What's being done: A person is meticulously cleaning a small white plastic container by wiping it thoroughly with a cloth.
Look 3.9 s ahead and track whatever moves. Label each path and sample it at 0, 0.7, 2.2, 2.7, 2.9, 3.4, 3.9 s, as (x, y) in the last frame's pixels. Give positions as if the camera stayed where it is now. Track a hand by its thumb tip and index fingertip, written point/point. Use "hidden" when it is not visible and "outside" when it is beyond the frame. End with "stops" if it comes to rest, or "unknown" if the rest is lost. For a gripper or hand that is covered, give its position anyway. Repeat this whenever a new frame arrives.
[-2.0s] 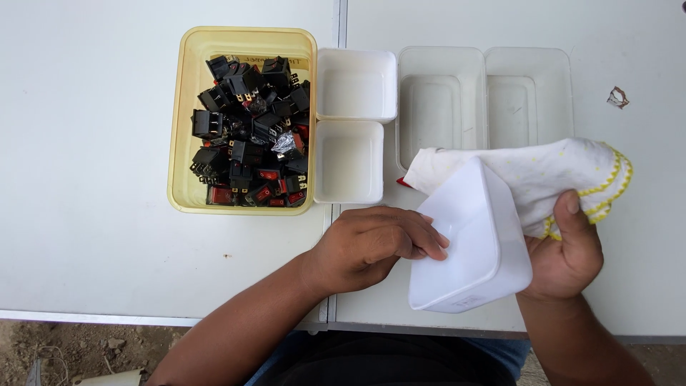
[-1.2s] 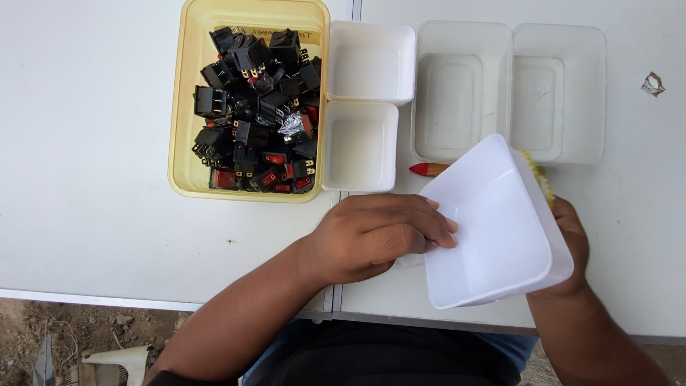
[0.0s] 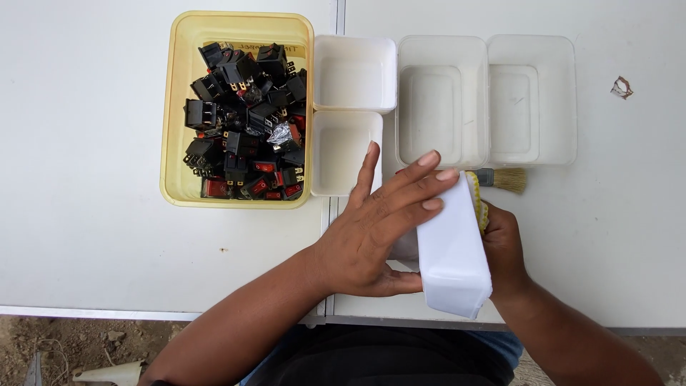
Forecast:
small white plastic container: (452, 244) (426, 217) (435, 197) (437, 215) (439, 231) (446, 233) (459, 234)
white cloth with yellow trim: (477, 204) (482, 150) (512, 249) (482, 246) (483, 252) (480, 253) (520, 262)
left hand: (446, 285)/(443, 207) (418, 222)/(439, 181) (431, 274)/(410, 134) (420, 240)/(440, 163) (426, 260)/(445, 174) (439, 270)/(443, 173) (453, 302)/(446, 174)
right hand: (440, 230)/(454, 236) (460, 194)/(443, 200) (462, 263)/(461, 221) (439, 258)/(453, 223) (444, 246)/(465, 208) (444, 220)/(463, 223) (509, 226)/(483, 201)

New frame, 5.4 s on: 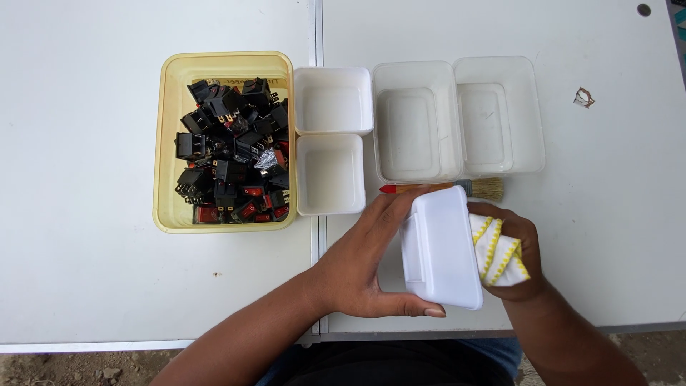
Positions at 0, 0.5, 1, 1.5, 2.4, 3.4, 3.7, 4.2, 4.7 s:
small white plastic container: (443, 247) (445, 252) (445, 245) (444, 241) (430, 231) (390, 209) (417, 278) (415, 250) (386, 188)
white cloth with yellow trim: (497, 251) (486, 241) (479, 232) (477, 228) (480, 257) (541, 202) (474, 282) (524, 179) (465, 270)
left hand: (437, 319)/(436, 191) (436, 323)/(439, 196) (441, 313)/(441, 189) (441, 307)/(436, 186) (426, 289)/(415, 175) (349, 201)/(414, 178) (419, 280)/(450, 225) (387, 260)/(431, 209) (395, 257)/(359, 145)
right hand: (465, 269)/(471, 245) (446, 259)/(460, 219) (439, 232)/(449, 220) (443, 226)/(462, 240) (440, 274)/(451, 243) (553, 212)/(565, 170) (477, 295)/(482, 264) (508, 189)/(531, 169) (464, 288)/(473, 198)

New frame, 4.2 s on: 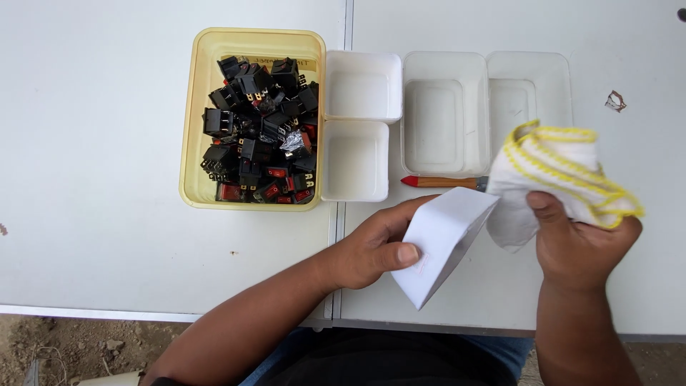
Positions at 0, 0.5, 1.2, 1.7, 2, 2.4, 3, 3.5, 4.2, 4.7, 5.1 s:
small white plastic container: (443, 242) (419, 177) (503, 116) (366, 162) (359, 155) stops
white cloth with yellow trim: (552, 180) (488, 267) (510, 195) (377, 216) (364, 214) (532, 164) (514, 71) (492, 105) (487, 116) (478, 99) (506, 102)
small white plastic container: (362, 86) (362, 86) (362, 86) (362, 86) (362, 86) (362, 86) (362, 86) (367, 83) (367, 80) (373, 73) (375, 61)
left hand: (415, 250)/(458, 203) (422, 247)/(390, 133) (462, 349)/(433, 330) (448, 353)/(439, 340) (441, 344)/(434, 335) (443, 326)/(428, 319) (445, 320)/(428, 313) (447, 320)/(430, 312) (448, 319)/(427, 312) (445, 316)/(428, 312) (448, 315)/(424, 308)
right hand: (535, 189)/(561, 170) (487, 284)/(501, 195) (521, 181)/(523, 183) (392, 214)/(396, 207) (379, 227)/(376, 194) (561, 168)/(527, 153) (385, 129)/(407, 100) (392, 118)/(393, 122) (377, 117)/(374, 115) (389, 112)/(379, 114) (414, 94)/(388, 93)

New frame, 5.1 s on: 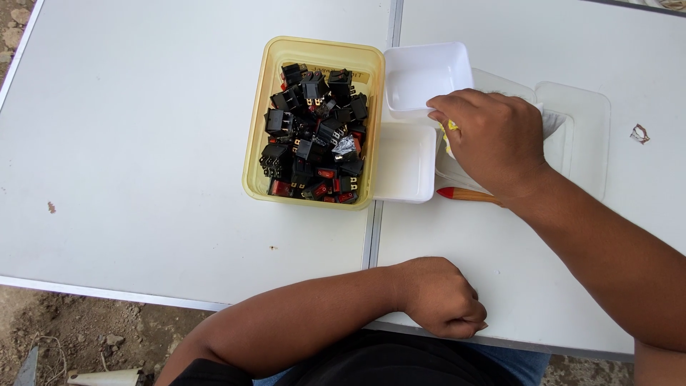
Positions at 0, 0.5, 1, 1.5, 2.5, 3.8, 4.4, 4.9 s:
white cloth with yellow trim: (549, 124) (627, 193) (573, 220) (516, 269) (503, 259) (506, 282) (511, 241) (524, 247)
small white plastic container: (428, 78) (545, 180) (499, 227) (492, 248) (502, 238) (514, 246) (502, 228) (506, 227)
left hand: (478, 325)/(452, 317) (475, 275)/(459, 248) (480, 305)/(472, 165) (490, 306)/(504, 204) (504, 290)/(510, 207) (491, 287)/(528, 243) (491, 269)/(518, 231) (506, 265)/(526, 287)
right hand: (459, 112)/(435, 109) (573, 176)/(574, 190) (512, 249)/(526, 214) (532, 280)/(512, 245) (496, 231)/(485, 234) (481, 271)/(496, 279) (496, 228)/(495, 217) (514, 225)/(500, 218)

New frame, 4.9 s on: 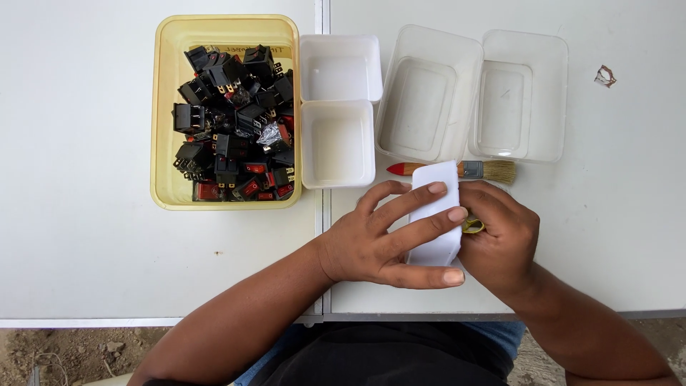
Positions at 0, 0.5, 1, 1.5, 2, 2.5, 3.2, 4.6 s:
white cloth with yellow trim: (472, 225) (476, 216) (483, 230) (476, 230) (469, 228) (465, 249) (524, 163) (511, 151)
small white plastic container: (434, 214) (438, 217) (442, 218) (435, 214) (428, 212) (427, 215) (449, 248) (448, 254)
clear rectangular plastic tub: (520, 95) (520, 95) (520, 95) (520, 95) (520, 95) (520, 95) (517, 90) (533, 71)
left hand: (452, 248)/(461, 277) (471, 268)/(476, 282) (458, 248)/(479, 273) (458, 249)/(475, 265) (462, 256)/(467, 270) (454, 260)/(467, 280) (479, 295)/(489, 303) (471, 280)/(490, 291)
right hand: (462, 202)/(445, 196) (469, 197)/(458, 198) (476, 193)/(461, 202) (465, 202)/(446, 200) (448, 221)/(450, 234) (430, 248)/(453, 251) (484, 178)/(523, 132) (516, 156)/(508, 122)

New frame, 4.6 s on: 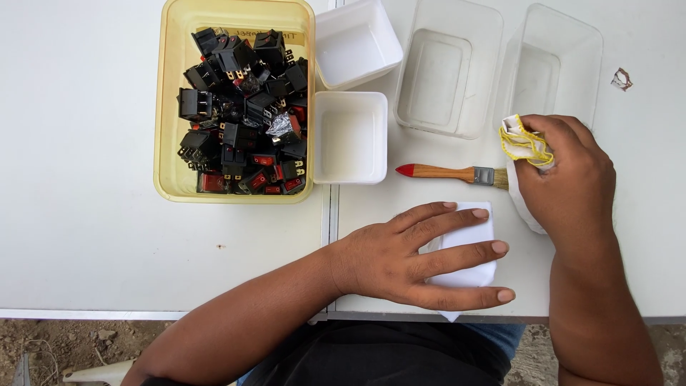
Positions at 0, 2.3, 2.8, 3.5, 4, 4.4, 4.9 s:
white cloth with yellow trim: (525, 152) (642, 78) (377, 64) (425, 93) (576, 85) (527, 136) (530, 110)
small white plastic container: (463, 257) (455, 260) (453, 256) (449, 243) (444, 240) (448, 244) (447, 246)
small white plastic container: (356, 44) (356, 44) (348, 42) (344, 62) (355, 62) stops
clear rectangular plastic tub: (448, 69) (448, 69) (448, 69) (448, 69) (448, 69) (442, 111) (449, 71)
clear rectangular plastic tub: (556, 71) (534, 91) (534, 91) (534, 91) (535, 100) (528, 103) (539, 71)
left hand: (486, 285)/(508, 297) (441, 262)/(496, 271) (428, 279)/(488, 251) (432, 273)/(486, 234) (445, 282)/(485, 224) (449, 292)/(490, 223) (449, 296)/(492, 225)
right hand: (530, 158)/(524, 122) (627, 88)/(609, 65) (368, 76)/(368, 67) (354, 72)/(348, 74) (500, 48)/(536, 67) (470, 102)/(501, 104) (484, 52)/(524, 77)

